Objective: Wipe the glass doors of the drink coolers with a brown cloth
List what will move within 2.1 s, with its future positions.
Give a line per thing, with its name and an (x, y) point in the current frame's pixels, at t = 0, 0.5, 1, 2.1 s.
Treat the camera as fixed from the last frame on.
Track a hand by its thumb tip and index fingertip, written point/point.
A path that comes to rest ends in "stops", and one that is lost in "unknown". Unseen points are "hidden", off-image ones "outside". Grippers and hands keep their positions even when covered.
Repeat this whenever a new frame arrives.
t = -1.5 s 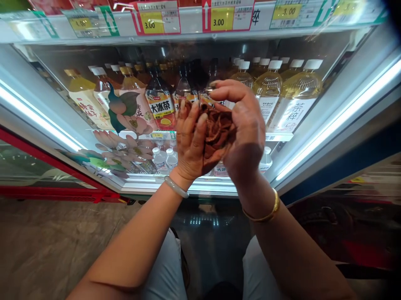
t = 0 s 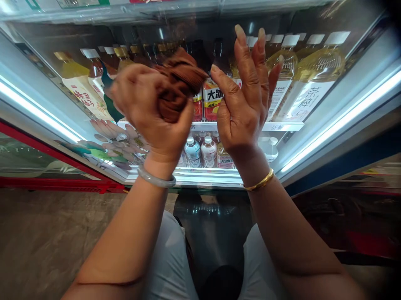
brown cloth: (177, 83) (187, 73) (186, 55) (257, 54)
left hand: (190, 98)/(170, 88) (201, 93)/(173, 48) (202, 77)/(180, 41) (256, 74)/(271, 19)
right hand: (225, 99)/(211, 68) (263, 77)/(253, 36) (257, 83)/(247, 43) (304, 72)/outside

